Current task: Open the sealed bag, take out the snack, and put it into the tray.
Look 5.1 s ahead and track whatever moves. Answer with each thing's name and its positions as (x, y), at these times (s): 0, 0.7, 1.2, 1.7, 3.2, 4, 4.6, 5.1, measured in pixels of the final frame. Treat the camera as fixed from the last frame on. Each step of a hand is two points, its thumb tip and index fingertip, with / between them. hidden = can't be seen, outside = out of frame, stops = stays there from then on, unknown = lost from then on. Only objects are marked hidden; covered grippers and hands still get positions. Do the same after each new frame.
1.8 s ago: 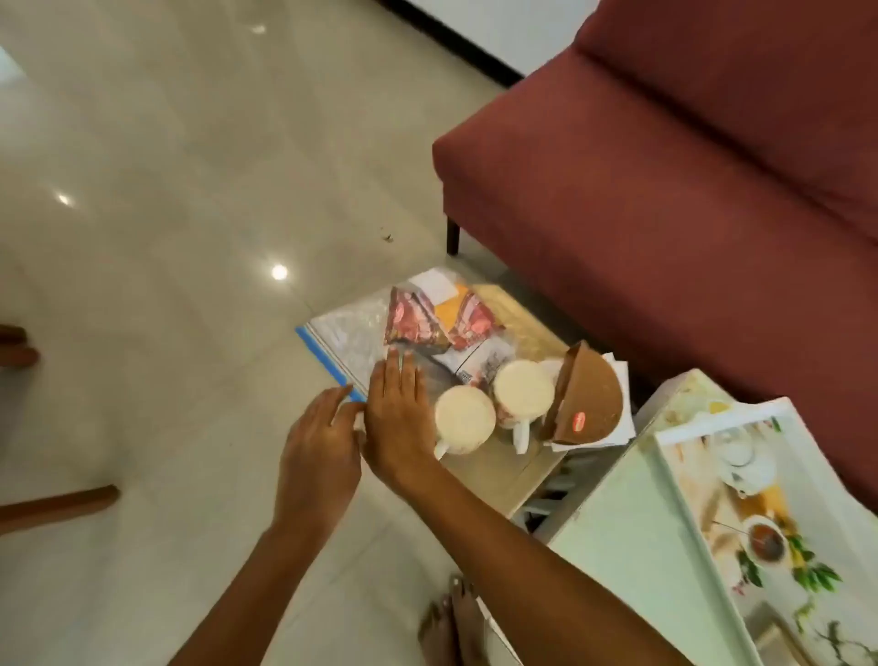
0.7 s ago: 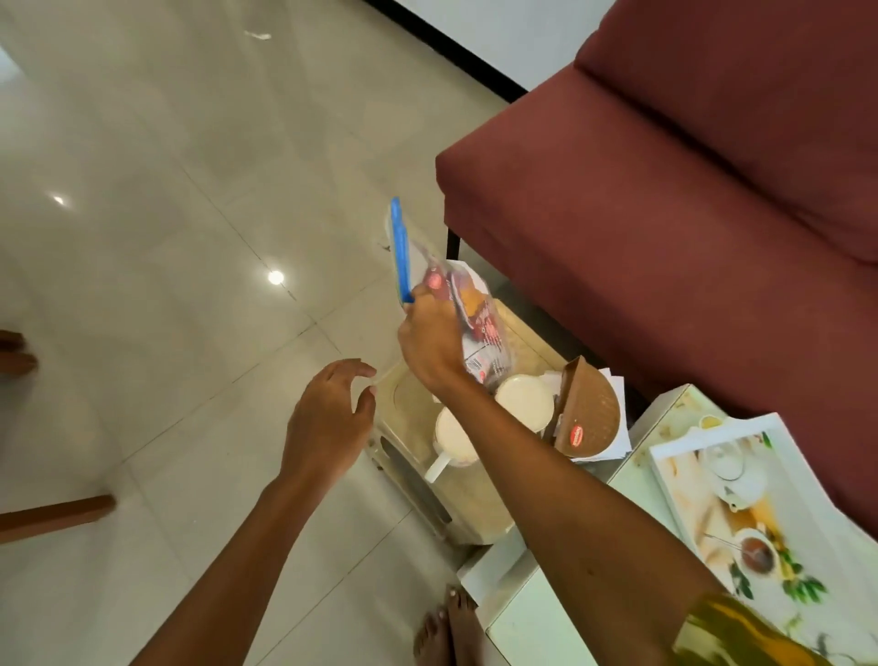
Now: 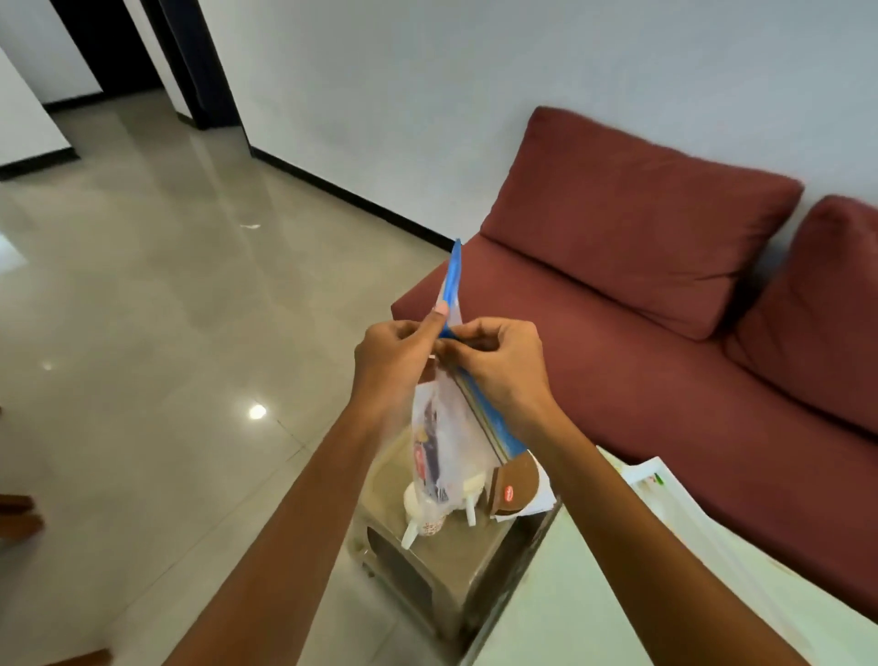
clear zip bag with blue seal: (453, 419) (691, 582) outside outside outside outside outside outside
dark salted peanuts packet: hidden hidden hidden hidden hidden (792, 623) (739, 561) hidden
left hand: (443, 304)/(452, 330) (678, 426)/(691, 463) outside outside outside outside (796, 432)/(867, 430) (865, 515)/outside
right hand: (434, 341)/(435, 334) (690, 479)/(695, 468) outside outside outside outside outside outside

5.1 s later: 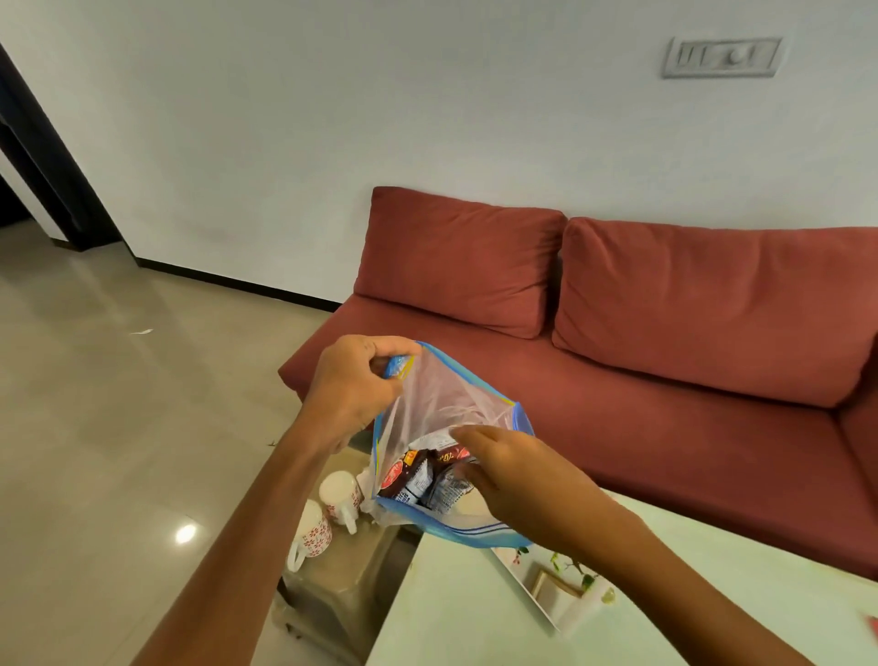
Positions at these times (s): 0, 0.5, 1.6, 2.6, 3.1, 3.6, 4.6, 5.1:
clear zip bag with blue seal: (439, 446) (470, 464) (464, 460) (505, 523) (519, 535) (545, 554) (501, 527) (510, 525)
dark salted peanuts packet: hidden hidden hidden hidden (483, 535) (532, 543) (606, 556) (596, 569)
red and orange snack packet: hidden hidden (479, 471) (512, 523) (514, 524) (546, 530) (499, 527) (511, 521)
left hand: (395, 379)/(419, 344) (423, 388)/(463, 358) (414, 409)/(427, 385) (459, 488)/(467, 460) (469, 503)/(488, 474) (484, 504)/(504, 473) (455, 500)/(462, 473) (467, 504)/(487, 479)
right hand: (455, 461)/(449, 444) (463, 460)/(456, 419) (596, 456)/(595, 441) (578, 589)/(597, 612) (548, 500)/(549, 491) (486, 576)/(482, 584) (627, 589)/(621, 553) (638, 618)/(614, 573)

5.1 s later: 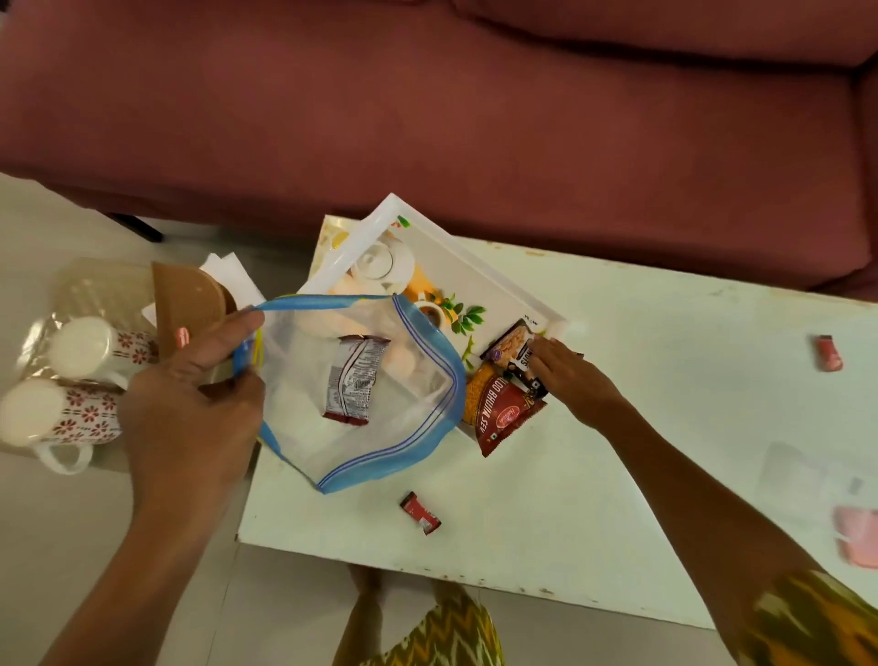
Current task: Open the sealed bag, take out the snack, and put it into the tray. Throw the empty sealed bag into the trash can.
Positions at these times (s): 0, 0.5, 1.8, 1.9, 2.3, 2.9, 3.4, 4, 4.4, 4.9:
clear zip bag with blue seal: (354, 387) (347, 430) (300, 427) (300, 405) (279, 348) (278, 367) (263, 357) (274, 364) (109, 393) outside
red and orange snack packet: (355, 379) (316, 420) (417, 360) (502, 296) (525, 333) (476, 358) (471, 373) (464, 377) stops
left hand: (257, 366)/(273, 318) (203, 397)/(217, 313) (117, 410)/(137, 316) (128, 401)/(142, 312) (135, 367)/(135, 292) (166, 366)/(160, 303) (144, 370)/(130, 301) (118, 372)/(97, 272) (114, 360)/(17, 286) (179, 588)/outside
right hand: (570, 407)/(544, 364) (506, 349)/(501, 313) (414, 397)/(404, 311) (484, 319)/(521, 270) (528, 345)/(527, 337) (464, 364)/(476, 376) (488, 386)/(489, 395) (307, 506)/(417, 296) (171, 397)/(113, 217) unknown

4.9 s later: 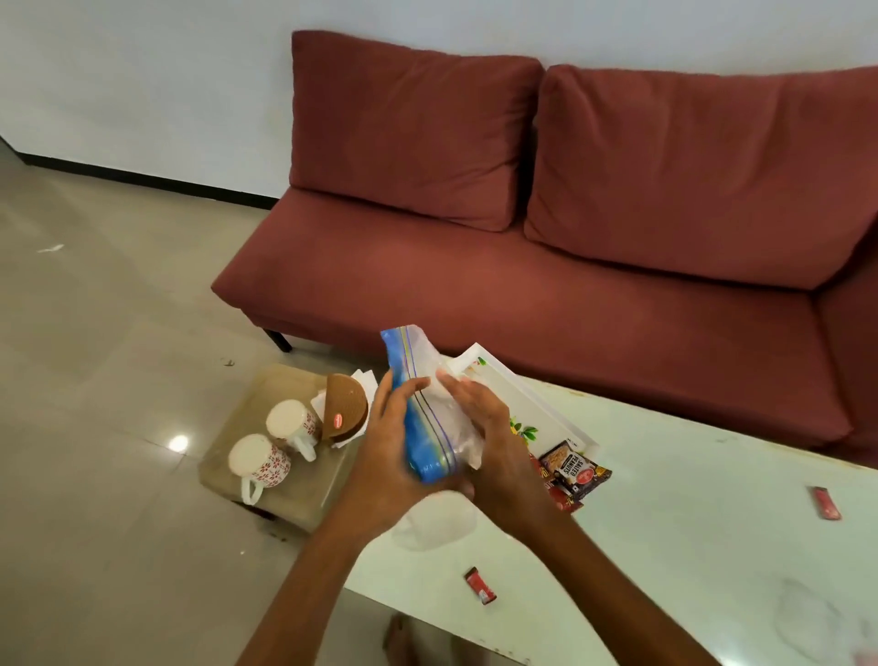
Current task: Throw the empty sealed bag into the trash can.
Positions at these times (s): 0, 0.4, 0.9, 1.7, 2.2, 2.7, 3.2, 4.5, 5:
clear zip bag with blue seal: (432, 426) (441, 424) (398, 416) (423, 419) (488, 481) outside outside outside outside
left hand: (471, 473)/(434, 374) (416, 401)/(390, 377) (399, 438)/(340, 349) (408, 374)/(405, 371) (480, 445)/(454, 396) outside outside outside outside
right hand: (425, 456)/(435, 378) (425, 503)/(502, 383) (399, 449)/(407, 420) (377, 534)/(437, 377) (447, 519)/(448, 407) outside outside outside outside

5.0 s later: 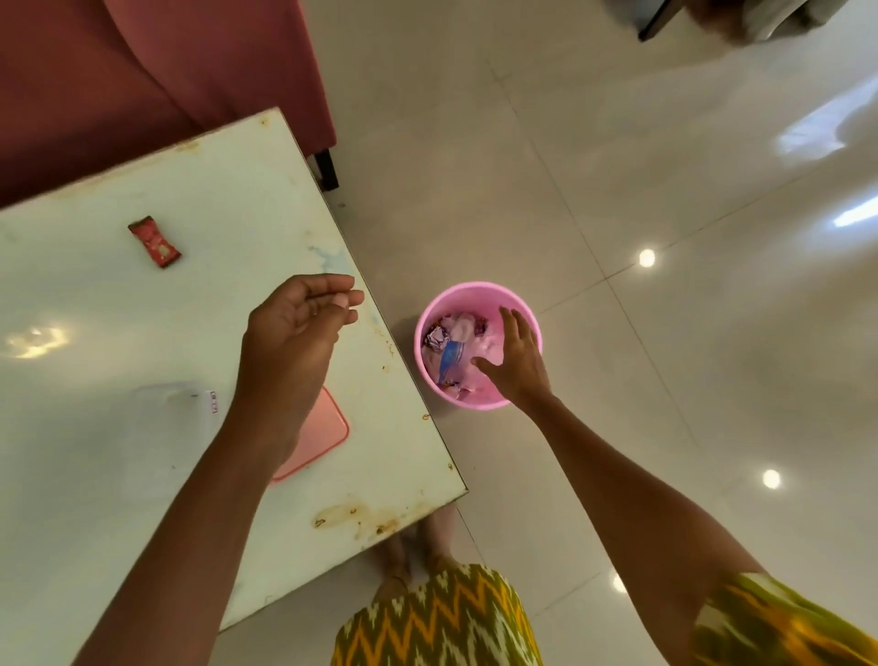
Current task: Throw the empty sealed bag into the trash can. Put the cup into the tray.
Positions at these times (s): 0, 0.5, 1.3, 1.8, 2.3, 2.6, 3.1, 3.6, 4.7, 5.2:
right hand: (473, 361)/(504, 308) (450, 376)/(494, 256) unknown

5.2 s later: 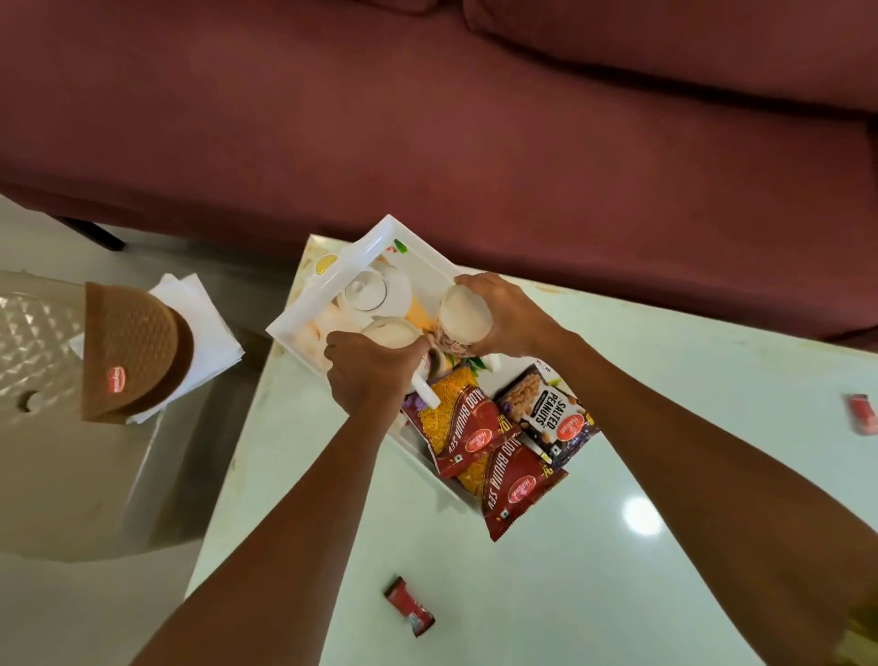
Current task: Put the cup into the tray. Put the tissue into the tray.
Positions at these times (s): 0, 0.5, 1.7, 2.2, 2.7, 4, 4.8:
white mug with red floral pattern: (394, 343) (400, 349) (425, 370) stops
brown semicircular tissue holder: (134, 352) (134, 352) (134, 352) (135, 345) (124, 352) (348, 306) (343, 307)
stack of white tissues: (203, 334) (203, 334) (203, 334) (203, 334) (203, 334) (203, 334) (160, 342)
left hand: (429, 332)/(348, 336) (438, 337)/(356, 347) (204, 358)/(158, 348) (35, 416)/(33, 374) (59, 402)/(64, 378) (161, 383)/(175, 330) (119, 406)/(115, 360)
right hand: (468, 356)/(459, 279) (467, 354)/(451, 278) (207, 378)/(249, 287) (131, 349)/(180, 343) (123, 356)/(135, 360) (327, 296)/(382, 288) (178, 337)/(213, 365)

